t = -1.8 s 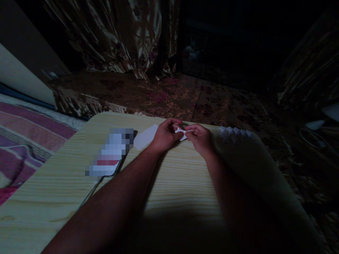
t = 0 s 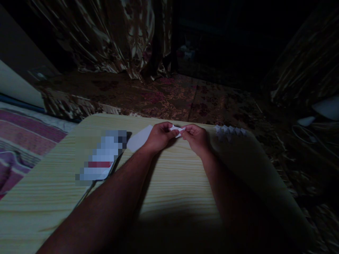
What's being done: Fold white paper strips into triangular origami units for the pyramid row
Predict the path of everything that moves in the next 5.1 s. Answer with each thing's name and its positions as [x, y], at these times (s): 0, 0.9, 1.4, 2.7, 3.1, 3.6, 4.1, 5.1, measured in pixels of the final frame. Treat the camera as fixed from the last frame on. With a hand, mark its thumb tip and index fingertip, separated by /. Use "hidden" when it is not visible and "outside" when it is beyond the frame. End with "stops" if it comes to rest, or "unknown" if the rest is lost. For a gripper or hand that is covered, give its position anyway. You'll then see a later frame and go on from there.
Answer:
left hand: [180, 132]/[176, 132] [180, 132]/[176, 134] [180, 132]/[176, 132] [182, 134]/[178, 134] [182, 136]/[177, 131] [183, 138]/[178, 131] [184, 138]/[180, 128] [183, 137]/[181, 127]

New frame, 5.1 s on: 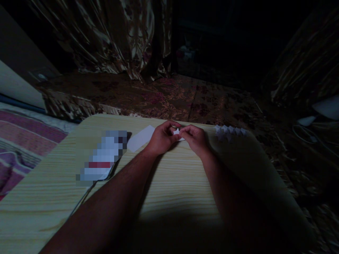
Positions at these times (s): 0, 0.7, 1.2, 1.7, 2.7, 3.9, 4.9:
left hand: [183, 137]/[181, 127] [180, 133]/[177, 132] [179, 132]/[177, 133] [180, 135]/[178, 136] [178, 133]/[176, 135] [177, 130]/[174, 121] [178, 134]/[178, 127]

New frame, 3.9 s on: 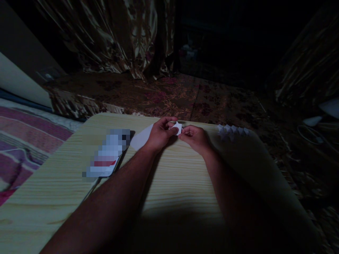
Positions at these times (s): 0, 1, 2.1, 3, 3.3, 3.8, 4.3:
small white folded paper piece: [177, 128] [178, 133] [179, 129] [181, 133] [180, 133] [182, 135] [179, 130]
left hand: [179, 129]/[177, 120] [180, 133]/[181, 126] [180, 129]/[179, 126] [180, 131]/[179, 129] [179, 130]/[178, 129] [180, 131]/[179, 129] [182, 133]/[179, 125]
right hand: [179, 136]/[181, 134] [183, 131]/[184, 132] [184, 130]/[184, 127] [183, 130]/[184, 129] [184, 131]/[183, 130] [184, 132]/[183, 132] [183, 132]/[184, 124]

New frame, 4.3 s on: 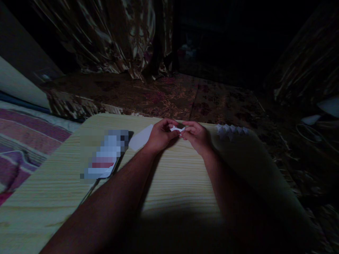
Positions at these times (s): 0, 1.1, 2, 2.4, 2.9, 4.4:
right hand: [182, 132]/[183, 124] [182, 132]/[182, 131] stops

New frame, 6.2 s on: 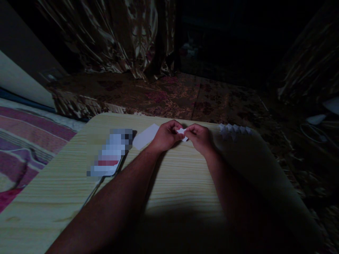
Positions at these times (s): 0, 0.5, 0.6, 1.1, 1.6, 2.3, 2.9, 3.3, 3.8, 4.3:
left hand: [185, 138]/[182, 130] [185, 137]/[183, 130] [184, 137]/[183, 130] [183, 135]/[181, 126] [181, 131]/[179, 122] [184, 134]/[181, 123] [183, 133]/[181, 124] [184, 134]/[181, 126] [185, 134]/[182, 127] [185, 137]/[183, 128]

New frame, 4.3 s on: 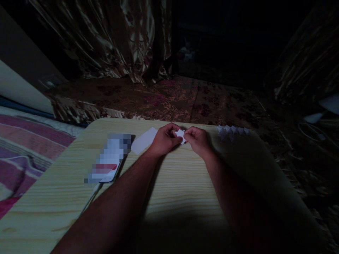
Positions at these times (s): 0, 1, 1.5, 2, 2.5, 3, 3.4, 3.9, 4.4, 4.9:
small white folded paper piece: [181, 135] [181, 136] [181, 136] [182, 135] [182, 138] [182, 140] [181, 140] [181, 139] [180, 141] [180, 142]

